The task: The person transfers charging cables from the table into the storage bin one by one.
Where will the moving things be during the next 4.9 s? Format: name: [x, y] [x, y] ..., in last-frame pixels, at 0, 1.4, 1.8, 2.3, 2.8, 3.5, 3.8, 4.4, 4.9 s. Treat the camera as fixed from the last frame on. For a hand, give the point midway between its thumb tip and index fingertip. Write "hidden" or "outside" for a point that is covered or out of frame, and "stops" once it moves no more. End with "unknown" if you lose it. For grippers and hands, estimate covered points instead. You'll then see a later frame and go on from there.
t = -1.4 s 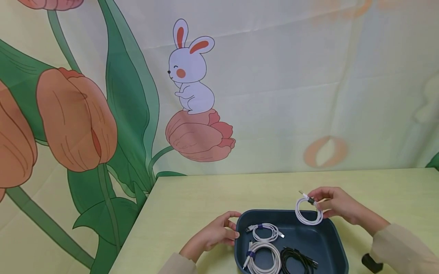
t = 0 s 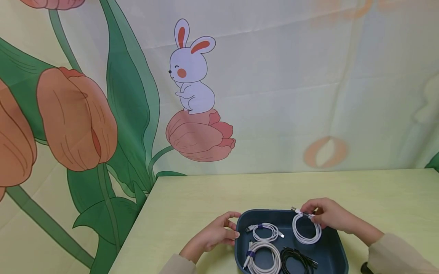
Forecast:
coiled white charging cable with dark tie: [307, 228] [307, 236] [307, 238] [307, 238] [306, 239] stops
right hand: [291, 206] [289, 213] [289, 216] [289, 216] [289, 217] [289, 218] [287, 219] [282, 221] [283, 225]

